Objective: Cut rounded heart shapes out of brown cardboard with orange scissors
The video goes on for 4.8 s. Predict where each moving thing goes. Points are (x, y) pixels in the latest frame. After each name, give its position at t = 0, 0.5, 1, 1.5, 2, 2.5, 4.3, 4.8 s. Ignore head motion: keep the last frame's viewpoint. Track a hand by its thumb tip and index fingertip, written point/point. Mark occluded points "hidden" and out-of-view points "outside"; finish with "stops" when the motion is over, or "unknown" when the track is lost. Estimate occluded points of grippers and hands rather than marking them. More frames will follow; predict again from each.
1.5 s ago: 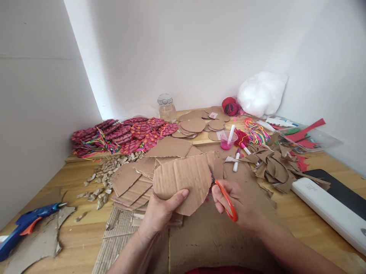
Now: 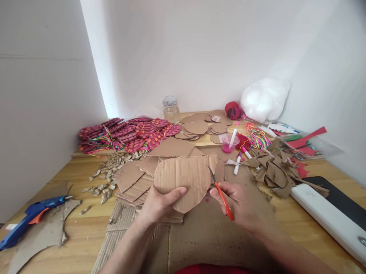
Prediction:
rounded brown cardboard piece: (184, 181) (179, 181) (175, 183) (176, 183) stops
orange-handled scissors: (221, 193) (219, 196) (211, 190) (211, 190) (210, 190) (211, 191) hidden (217, 196)
left hand: (187, 187)/(177, 171) (181, 187)/(172, 167) (175, 187)/(174, 176) (176, 187)/(174, 176) (176, 188)/(174, 177) (175, 188)/(174, 174) (174, 192)/(170, 168) (172, 193)/(170, 169)
right hand: (205, 189)/(224, 206) (206, 187)/(216, 208) (202, 183)/(210, 198) (199, 183)/(215, 199) (199, 185)/(214, 202) (200, 186)/(213, 203) unknown

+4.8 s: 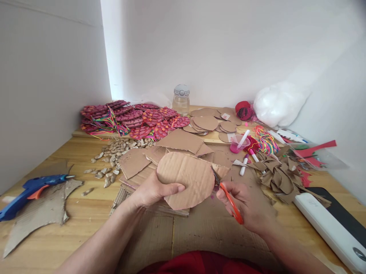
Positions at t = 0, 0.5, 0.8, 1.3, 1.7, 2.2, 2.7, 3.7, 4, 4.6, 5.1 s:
rounded brown cardboard piece: (186, 180) (186, 181) (188, 185) (187, 183) (187, 184) (188, 186) (187, 186) (187, 186) (188, 188) (184, 181) (188, 189)
orange-handled scissors: (228, 196) (230, 198) (229, 199) (231, 198) (231, 200) stops
left hand: (184, 187)/(179, 162) (183, 188)/(180, 166) (186, 192)/(183, 169) (184, 192)/(182, 168) (183, 193)/(182, 167) (186, 196)/(184, 171) (184, 194)/(183, 169) (184, 195)/(182, 170) (184, 196)/(185, 176) (184, 190)/(180, 167) (186, 197)/(185, 175)
right hand: (215, 195)/(229, 207) (217, 196)/(229, 207) (216, 194)/(230, 209) (218, 198)/(232, 207) (218, 200)/(234, 209) (217, 201)/(233, 213) (218, 201)/(229, 212) (219, 194)/(228, 213) (219, 192)/(221, 206) (219, 193)/(222, 211) (216, 193)/(224, 210)

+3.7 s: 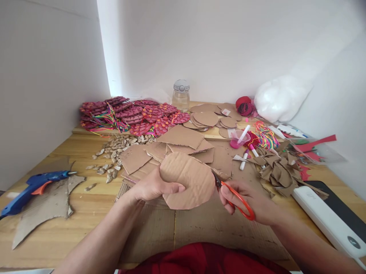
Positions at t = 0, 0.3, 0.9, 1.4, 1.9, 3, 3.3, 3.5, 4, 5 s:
rounded brown cardboard piece: (188, 180) (189, 182) (185, 175) (189, 183) (190, 183) (190, 183) (190, 182) (189, 174) stops
left hand: (185, 188)/(183, 165) (185, 189)/(186, 171) (185, 184)/(181, 162) (187, 190)/(186, 169) (187, 191)/(187, 171) (186, 192)/(187, 172) (185, 190)/(186, 170) (184, 176)/(183, 170) (188, 176)/(186, 166) (186, 177)/(184, 165)
right hand: (220, 187)/(228, 206) (220, 186)/(221, 199) (220, 186)/(222, 204) (217, 186)/(224, 202) (214, 193)/(228, 198) (217, 191)/(232, 202) (217, 192)/(233, 202) (217, 191)/(233, 201) (220, 188)/(233, 200) unknown

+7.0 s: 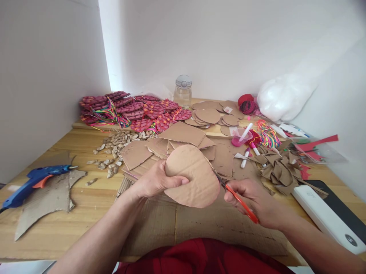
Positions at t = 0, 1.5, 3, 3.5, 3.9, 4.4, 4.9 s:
rounded brown cardboard piece: (192, 177) (194, 184) (193, 186) (194, 165) (185, 151) (194, 172) (190, 158)
orange-handled scissors: (236, 196) (233, 199) (231, 202) (229, 190) (212, 201) (230, 188) (231, 205)
left hand: (190, 181)/(188, 166) (191, 188)/(192, 174) (192, 191)/(192, 176) (189, 174)/(191, 164) (172, 151)/(174, 146) (185, 162)/(185, 149) (175, 155)/(177, 148)
right hand: (219, 195)/(240, 205) (217, 200)/(237, 209) (215, 203)/(239, 211) (215, 187)/(231, 199) (198, 203)/(211, 212) (213, 180)/(217, 193) (221, 199)/(220, 213)

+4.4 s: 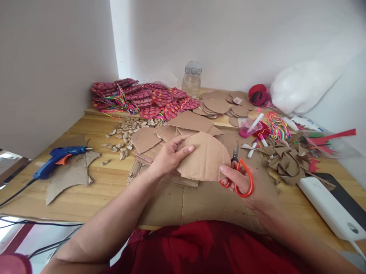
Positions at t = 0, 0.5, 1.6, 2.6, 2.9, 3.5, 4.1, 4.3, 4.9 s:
rounded brown cardboard piece: (202, 157) (200, 143) (203, 156) (203, 156) (202, 155) (204, 155) stops
orange-handled scissors: (238, 172) (238, 186) (224, 197) (226, 198) (225, 197) stops
left hand: (195, 146)/(194, 136) (186, 139)/(187, 134) (191, 145)/(193, 141) stops
right hand: (221, 165)/(224, 177) (229, 180)/(226, 194) (206, 203)/(227, 205) (207, 201)/(227, 204) (207, 200)/(228, 204) (209, 196)/(227, 202) (209, 196)/(225, 203) (209, 193)/(223, 202) (207, 193)/(228, 202)

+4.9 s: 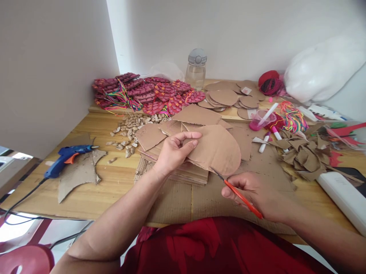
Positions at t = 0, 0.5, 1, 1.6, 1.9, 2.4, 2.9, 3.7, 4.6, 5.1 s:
right hand: (218, 192)/(241, 200) (218, 195)/(239, 204) (218, 196)/(242, 201) (219, 195)/(236, 201) (219, 191)/(236, 199) (217, 190)/(234, 198) (217, 187)/(233, 197) (218, 188)/(232, 199) (217, 190)/(237, 200) (215, 187)/(231, 197)

